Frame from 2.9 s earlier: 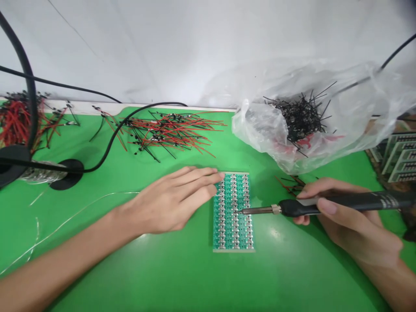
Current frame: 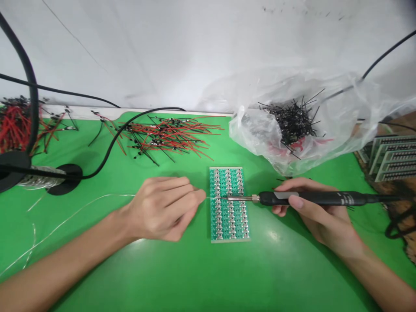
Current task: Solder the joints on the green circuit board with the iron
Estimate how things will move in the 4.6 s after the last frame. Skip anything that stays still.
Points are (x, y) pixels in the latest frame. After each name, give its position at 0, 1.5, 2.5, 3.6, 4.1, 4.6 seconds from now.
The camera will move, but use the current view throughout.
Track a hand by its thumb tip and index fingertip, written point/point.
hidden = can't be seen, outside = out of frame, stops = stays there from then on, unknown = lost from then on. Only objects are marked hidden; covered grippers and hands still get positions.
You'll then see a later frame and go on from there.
left hand: (195, 200)/(198, 202) (200, 204)/(209, 200) (192, 202)/(204, 201) (197, 208)/(207, 204) (200, 211)/(208, 206) (196, 202)/(205, 198)

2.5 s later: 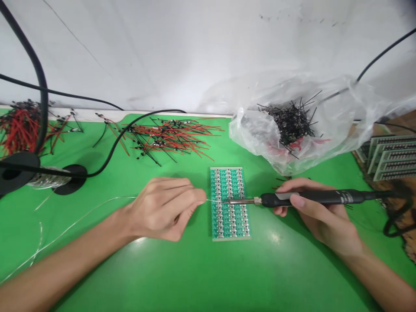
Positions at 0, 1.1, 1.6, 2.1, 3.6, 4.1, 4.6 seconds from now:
black soldering iron: (294, 198) (290, 198) (289, 197) (289, 197) (301, 198) (307, 198) (299, 200)
left hand: (194, 201)/(205, 200) (199, 207)/(208, 203) (201, 209)/(209, 204) (197, 201)/(206, 197) unknown
right hand: (291, 197)/(280, 191) (287, 196)/(277, 192) (285, 195)/(277, 192) (285, 194)/(276, 192) (293, 195)/(282, 194) (300, 193)/(288, 194) (292, 198)/(282, 196)

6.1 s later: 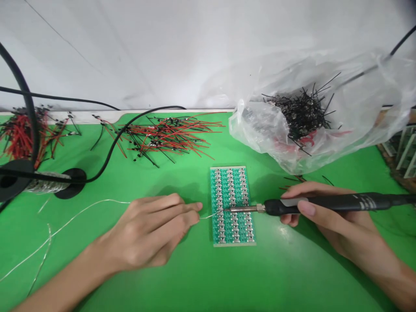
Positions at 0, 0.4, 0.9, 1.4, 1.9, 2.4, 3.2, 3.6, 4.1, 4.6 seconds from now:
left hand: (185, 225)/(198, 216) (186, 224)/(199, 216) (187, 223)/(200, 216) (188, 226)/(199, 221) (189, 228)/(199, 222) (188, 230)/(200, 223) (191, 227)/(199, 220) (191, 229)/(200, 222) (188, 230)/(197, 224) (191, 233)/(199, 229)

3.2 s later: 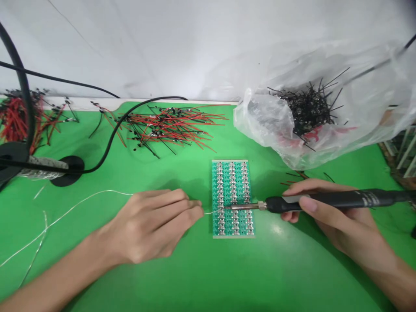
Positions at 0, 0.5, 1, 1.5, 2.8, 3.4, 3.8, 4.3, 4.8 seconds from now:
left hand: (190, 218)/(199, 211) (191, 220)/(200, 213) (188, 220)/(197, 215) (191, 224)/(199, 220) (190, 220)/(199, 214) stops

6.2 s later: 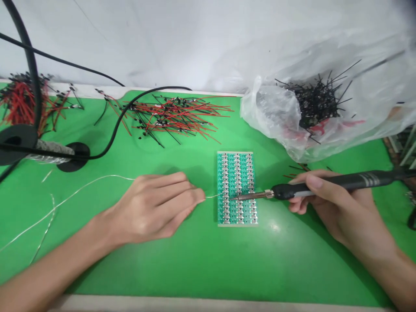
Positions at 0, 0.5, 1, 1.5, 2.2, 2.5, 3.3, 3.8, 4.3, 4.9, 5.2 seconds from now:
black soldering iron: (311, 188) (312, 186) (312, 191) (310, 194) (310, 194) (310, 194) (309, 195) (311, 194) (325, 195) (328, 183) (309, 183)
thin silver solder wire: (124, 177) (123, 177) (127, 178) (131, 179) (132, 181) (132, 182) (128, 181) (124, 179) (130, 172) (129, 165) (131, 164)
green circuit board: (237, 188) (237, 188) (237, 188) (237, 188) (237, 188) (237, 188) (237, 188) (237, 188) (238, 187) (233, 169) (233, 169)
left hand: (194, 203)/(202, 198) (192, 202)/(201, 198) (194, 206)/(205, 201) (195, 209)/(206, 203) (195, 209)/(207, 205) (195, 211)/(210, 206) (195, 204)/(204, 198) (197, 197)/(204, 188) (208, 199)/(224, 182) (192, 174)/(208, 161) (188, 177)/(201, 169)
right hand: (304, 178)/(296, 187) (306, 176)/(297, 186) (308, 188)/(297, 183) (304, 193)/(293, 186) (306, 192)/(293, 186) (304, 192)/(293, 186) (304, 193)/(293, 189) (305, 189)/(294, 188) (320, 190)/(304, 193) (325, 178)/(306, 176) (305, 181)/(292, 176)

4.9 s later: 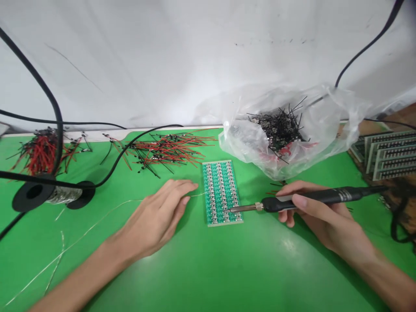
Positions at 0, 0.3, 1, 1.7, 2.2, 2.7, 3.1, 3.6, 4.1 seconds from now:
black soldering iron: (295, 201) (283, 202) (280, 201) stops
thin silver solder wire: (131, 200) (133, 198) (135, 205) stops
left hand: (185, 202)/(198, 188) (183, 204)/(193, 196) (183, 222)/(195, 213) (184, 223)/(197, 214) (186, 222)/(197, 213) (189, 219)/(199, 213) (191, 220)/(198, 218) stops
right hand: (291, 197)/(279, 196) (278, 201)/(270, 196) (276, 199)/(269, 194) (274, 197)/(268, 196) (273, 195)/(267, 195) (272, 194)/(266, 195) (273, 195)/(267, 195) (278, 197)/(271, 197) (276, 198)/(268, 195)

